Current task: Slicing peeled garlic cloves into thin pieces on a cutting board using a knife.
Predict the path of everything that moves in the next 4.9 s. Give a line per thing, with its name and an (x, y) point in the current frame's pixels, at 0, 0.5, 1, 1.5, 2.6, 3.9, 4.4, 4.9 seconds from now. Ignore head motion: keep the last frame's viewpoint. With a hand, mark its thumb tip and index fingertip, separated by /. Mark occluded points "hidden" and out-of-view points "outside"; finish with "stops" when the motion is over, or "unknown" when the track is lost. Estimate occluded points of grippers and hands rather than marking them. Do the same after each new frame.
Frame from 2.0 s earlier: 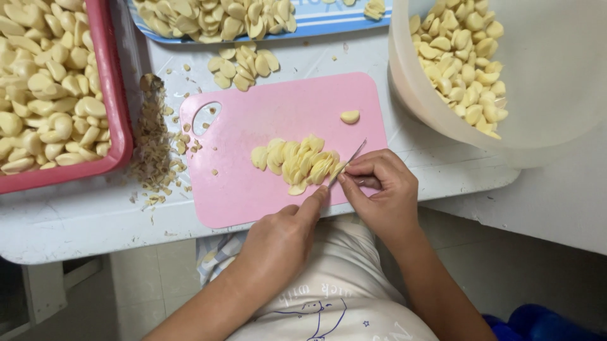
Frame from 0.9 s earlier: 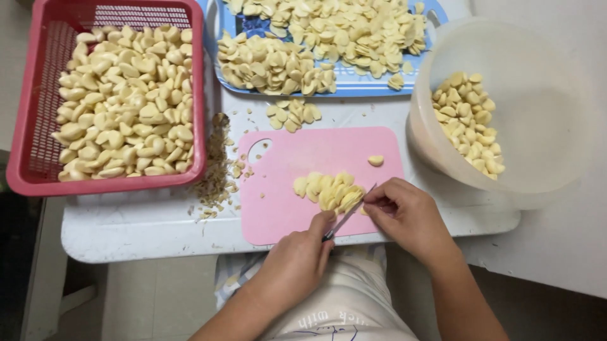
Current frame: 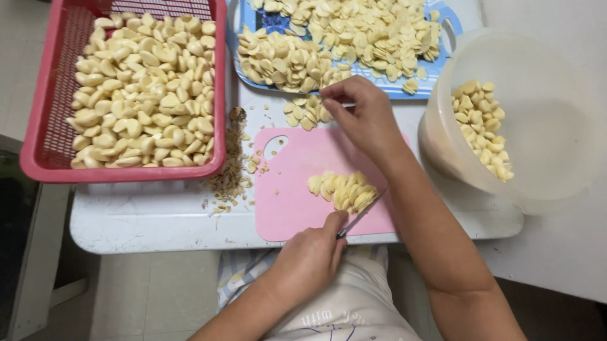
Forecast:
small knife with dark handle: (357, 218) (357, 215) (362, 214) (372, 211) (375, 207) (371, 216) (374, 209) (374, 211)
peeled garlic clove: (389, 163) (390, 166) (386, 198) (379, 206) stops
left hand: (342, 242)/(343, 219) (342, 244)/(343, 222) (348, 244)/(349, 220) (347, 248)/(357, 225) (342, 255)/(362, 218) (338, 263)/(356, 229) (341, 253)/(361, 220) (339, 258)/(361, 222)
right hand: (324, 100)/(322, 96) (397, 166)/(390, 158) (391, 203)/(388, 191) (386, 208)/(390, 201) stops

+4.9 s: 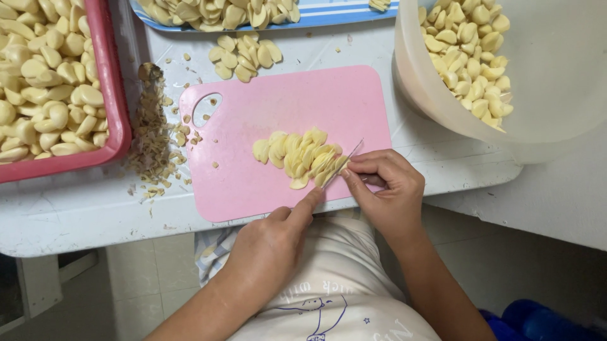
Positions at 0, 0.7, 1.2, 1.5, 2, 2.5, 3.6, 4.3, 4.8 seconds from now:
small knife with dark handle: (333, 176) (331, 182) (329, 183) (332, 180) (328, 175) (326, 188) (335, 179) (330, 181) (334, 172)
left hand: (295, 233)/(317, 191) (290, 237)/(313, 197) (294, 237)/(312, 199) (296, 233)/(316, 194) (293, 229)/(312, 188) (286, 245)/(309, 202) (295, 234)/(318, 195) (288, 237)/(314, 197) (298, 230)/(318, 190)

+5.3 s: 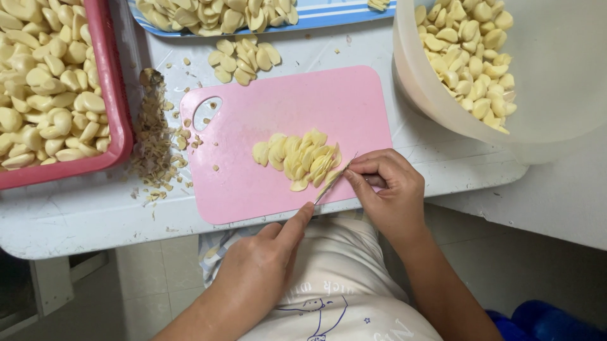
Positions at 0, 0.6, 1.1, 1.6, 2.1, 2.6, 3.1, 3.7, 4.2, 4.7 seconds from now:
small knife with dark handle: (326, 189) (331, 184) (336, 174) (314, 183) (302, 193) (305, 192) (249, 161) (233, 157) (182, 81) (168, 70)
pink cutting board: (288, 143) (288, 143) (288, 143) (288, 143) (288, 143) (288, 143) (288, 143) (303, 144) (320, 174) (329, 196)
peeled garlic clove: (343, 169) (344, 167) (345, 168) (343, 171) (238, 67) hidden hidden hidden hidden hidden
pile of thin garlic slices: (298, 157) (298, 157) (298, 157) (298, 157) (298, 157) (298, 157) (298, 157) (298, 157) (319, 188) (328, 215)
left hand: (288, 247)/(308, 204) (295, 242)/(314, 199) (293, 230)/(320, 188) (290, 215)/(295, 188) (292, 213)/(282, 201) (292, 217)/(285, 204) (237, 197)/(233, 167) (228, 190)/(218, 168) (185, 127)/(185, 103) (174, 121)/(175, 96)
right hand: (347, 171)/(350, 174) (347, 170)/(351, 171) (347, 170)/(350, 170) (342, 173)/(348, 170) (242, 77)/(237, 69) (341, 135)/(334, 110) (394, 163)/(404, 129) (408, 159)/(408, 131) (407, 187)/(396, 158) (422, 211)/(408, 179)

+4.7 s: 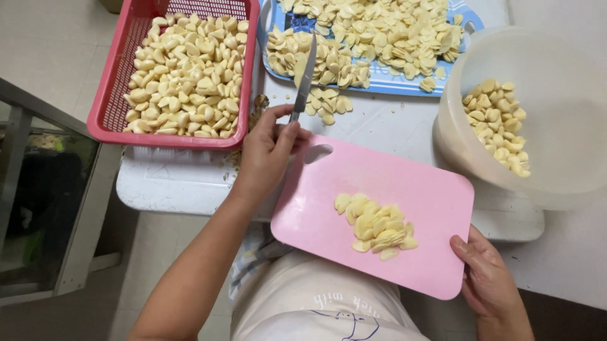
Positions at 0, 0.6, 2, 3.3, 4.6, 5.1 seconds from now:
small knife with dark handle: (303, 93) (261, 28) (384, 10) (359, 12) outside outside
pink cutting board: (376, 213) (382, 186) outside (465, 182) (355, 201) (354, 186)
pile of thin garlic slices: (377, 224) (395, 202) hidden hidden hidden hidden
left hand: (296, 124)/(296, 110) (248, 86)/(245, 65) (365, 18)/(366, 25) (335, 34)/(343, 34) (289, 15)/(298, 19) outside
right hand: (453, 239)/(441, 216) (490, 229)/(467, 197) outside (573, 243)/(559, 228) (435, 209)/(435, 191) (431, 200)/(436, 183)

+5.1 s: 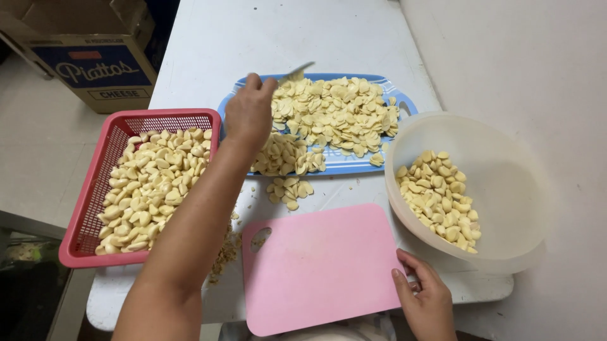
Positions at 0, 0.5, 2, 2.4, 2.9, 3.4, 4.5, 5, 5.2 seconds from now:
small knife with dark handle: (282, 81) (291, 70) (307, 238) stops
handful of peeled garlic cloves: hidden hidden (422, 208) (428, 211) (441, 215) (451, 190) (339, 242) (341, 250) (343, 242)
left hand: (254, 105)/(269, 91) (269, 93)/(280, 82) (288, 263)/(284, 237) (283, 261)/(279, 235) (284, 262)/(279, 235) (286, 264)/(284, 236) (280, 261)/(278, 234) stops
right hand: (397, 273)/(399, 254) (383, 270)/(382, 253) (420, 214)/(409, 199) (424, 219)/(410, 202) (430, 226)/(425, 221) (438, 201)/(429, 190) (333, 248)/(324, 245) (326, 277)/(327, 236) (352, 246)/(343, 232)

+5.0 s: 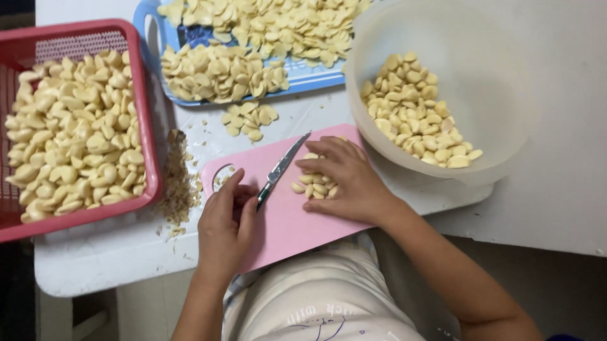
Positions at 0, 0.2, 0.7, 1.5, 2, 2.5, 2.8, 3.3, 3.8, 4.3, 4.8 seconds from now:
small knife with dark handle: (278, 171) (278, 171) (274, 175) (296, 176) (306, 184) (295, 189) (292, 192) (300, 194) (276, 198) (286, 195) (306, 181)
slender peeled garlic clove: hidden (332, 188) (332, 188) (342, 190) (304, 202) (293, 202) (291, 204) (305, 194) hidden hidden hidden
plump peeled garlic clove: hidden hidden hidden (355, 149) (355, 149) (355, 149) (355, 149) (355, 149) (360, 156) (365, 163) (340, 181)
left hand: (252, 199)/(241, 171) (250, 200)/(239, 171) (262, 200)/(255, 168) (280, 207)/(289, 183) (296, 210)/(299, 174) (290, 216)/(285, 179) (282, 218)/(282, 184) (289, 216)/(296, 186) (272, 217)/(273, 188) (279, 217)/(282, 185) (298, 202)/(302, 169)
right hand: (304, 210)/(300, 166) (329, 172)/(317, 159) (361, 169)/(333, 155) (345, 197)/(345, 184) (316, 208)/(321, 179) (300, 214)/(304, 186) (293, 216)/(296, 187) (303, 206)/(300, 179) (354, 157)/(348, 149) (357, 167)/(347, 154) (330, 183)/(318, 169)

